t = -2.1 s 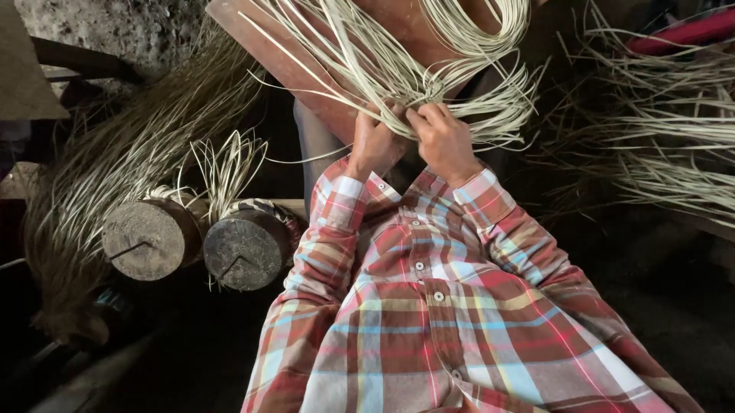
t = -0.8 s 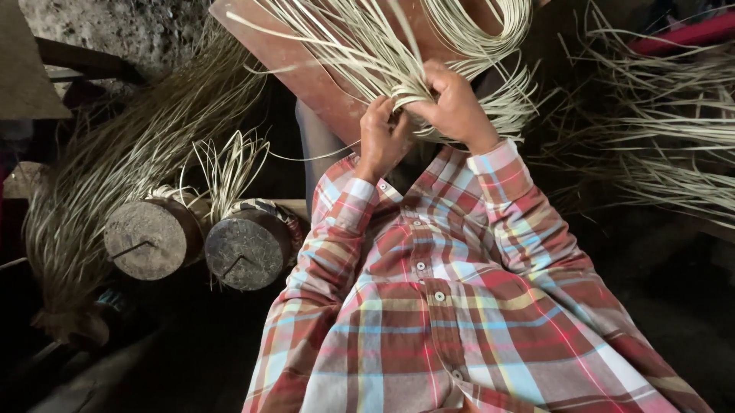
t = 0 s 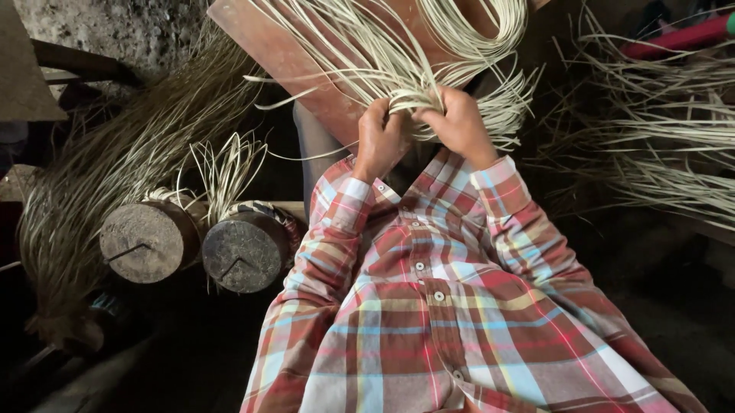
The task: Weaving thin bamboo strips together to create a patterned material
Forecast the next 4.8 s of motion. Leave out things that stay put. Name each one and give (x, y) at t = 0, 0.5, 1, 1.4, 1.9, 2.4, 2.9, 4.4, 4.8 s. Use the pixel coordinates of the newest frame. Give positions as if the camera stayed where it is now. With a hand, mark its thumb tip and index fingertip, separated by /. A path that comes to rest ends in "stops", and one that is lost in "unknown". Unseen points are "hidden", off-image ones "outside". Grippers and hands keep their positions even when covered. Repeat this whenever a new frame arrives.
left hand: (400, 110)/(403, 111) (407, 112)/(408, 112) (399, 111)/(400, 111) (409, 105)/(412, 101) (401, 107)/(404, 106) (412, 109)/(416, 108) (404, 114)/(398, 114) (400, 109)/(402, 106) (395, 115)/(390, 104)
right hand: (414, 115)/(419, 107) (423, 112)/(431, 111) (421, 115)/(425, 106) (421, 121)/(414, 108) (424, 118)/(436, 123) (420, 124)/(437, 124) (399, 108)/(402, 106) (410, 117)/(415, 115) (419, 112)/(434, 102)

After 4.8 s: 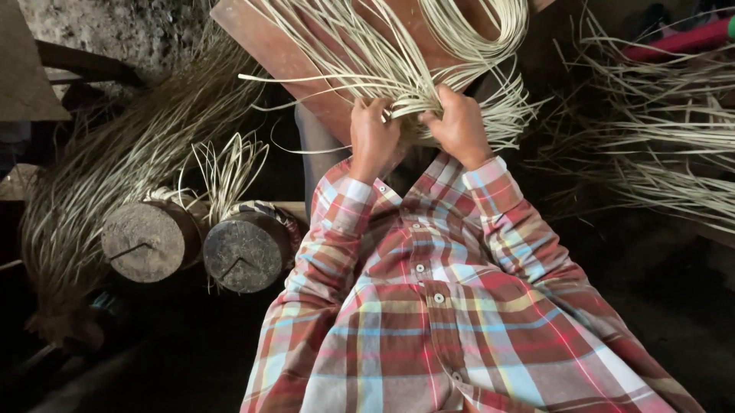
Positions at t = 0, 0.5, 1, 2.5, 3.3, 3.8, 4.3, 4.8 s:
left hand: (397, 118)/(391, 106) (403, 110)/(404, 105) (400, 110)/(402, 108) (428, 116)/(429, 121) (409, 127)/(407, 126) (410, 120)/(412, 113) (412, 116)/(416, 119) (417, 111)/(418, 114)
right hand: (421, 115)/(435, 105) (424, 120)/(434, 118) (430, 120)/(438, 116) (423, 117)/(432, 115) (423, 102)/(410, 100) (421, 116)/(424, 105) (425, 127)/(432, 122) (431, 126)/(445, 124)

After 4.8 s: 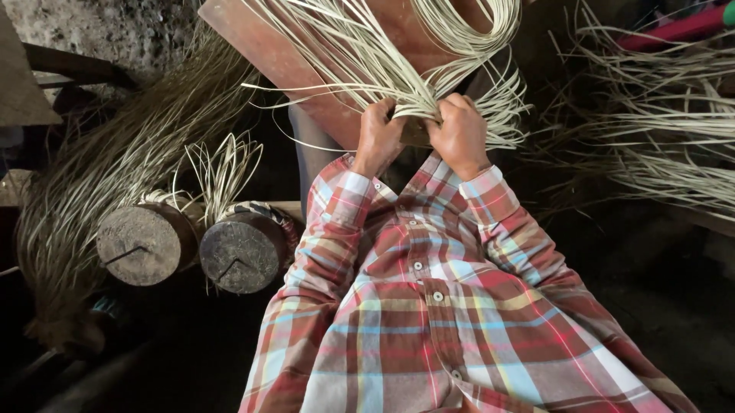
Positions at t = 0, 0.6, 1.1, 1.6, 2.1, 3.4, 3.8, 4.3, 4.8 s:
right hand: (426, 123)/(439, 120) (433, 122)/(438, 111) (431, 125)/(436, 118) (418, 122)/(431, 118) (416, 110)/(423, 101) (413, 120)/(419, 105) (422, 118)/(434, 112) (423, 133)/(414, 125) (420, 121)/(427, 124)

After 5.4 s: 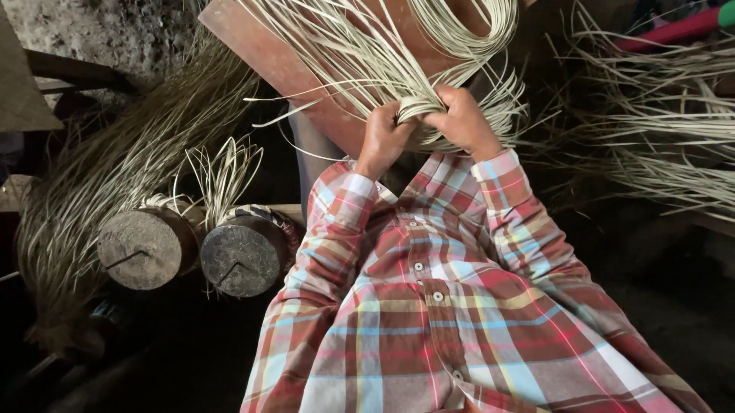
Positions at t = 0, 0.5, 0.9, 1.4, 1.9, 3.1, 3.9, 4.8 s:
left hand: (418, 119)/(417, 115) (414, 124)/(413, 126) (403, 108)/(408, 97) (410, 111)/(416, 105) (414, 108)/(414, 107) (417, 116)/(414, 117) (421, 135)/(416, 113) (402, 103)/(398, 108)
right hand: (421, 121)/(416, 110) (429, 96)/(420, 99) (417, 112)/(420, 101) (435, 118)/(446, 114) (426, 122)/(428, 123) (430, 96)/(444, 80) (560, 30)/(602, 16) (495, 140)/(482, 115)

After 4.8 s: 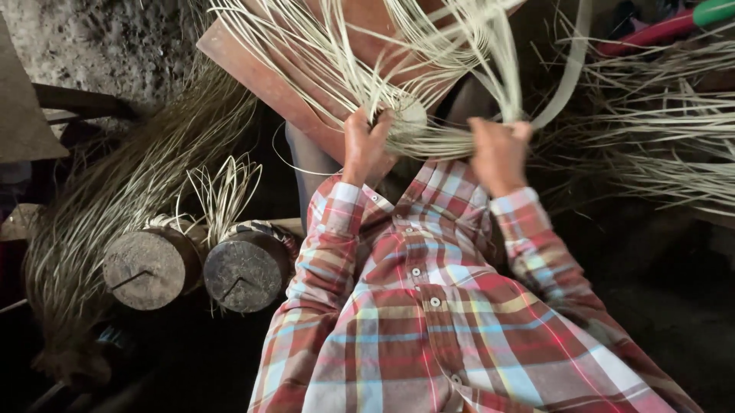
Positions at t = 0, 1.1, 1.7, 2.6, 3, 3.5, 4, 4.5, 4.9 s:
partly woven bunch of bamboo strips: (404, 108) (402, 98) (401, 101) (388, 106) (384, 100) (381, 101) (383, 105) stops
left hand: (391, 113)/(388, 118) (397, 120)/(392, 119) (404, 122)/(398, 133) (390, 120)/(389, 116) (382, 96)/(380, 99) (392, 116)/(380, 108) (378, 139)/(378, 163) (352, 51)/(349, 43) (283, 44)/(268, 45)
right hand: (486, 144)/(471, 120) (290, 124)/(294, 82) (442, 82)/(442, 116) unknown

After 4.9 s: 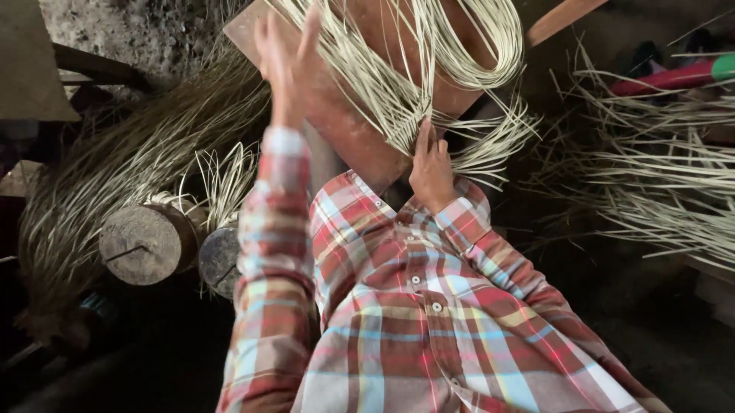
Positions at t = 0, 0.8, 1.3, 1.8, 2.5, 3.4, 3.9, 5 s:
partly woven bunch of bamboo strips: (405, 112) (411, 103) (413, 102) (415, 101) (416, 100) (421, 113) (420, 106) (419, 96)
left hand: (315, 37)/(299, 36) (416, 118)/(412, 117) (421, 118)/(415, 108) (421, 118)/(422, 115) (431, 117)/(421, 110) (388, 122)/(388, 125) (417, 151)/(411, 129) (418, 106)/(417, 112)
right hand: (419, 159)/(428, 121) (409, 149)/(424, 117) (429, 122)/(430, 102) (432, 113)/(423, 104) (426, 116)/(430, 111) (367, 192)/(354, 191) (355, 198)/(333, 198) (422, 125)/(419, 109)

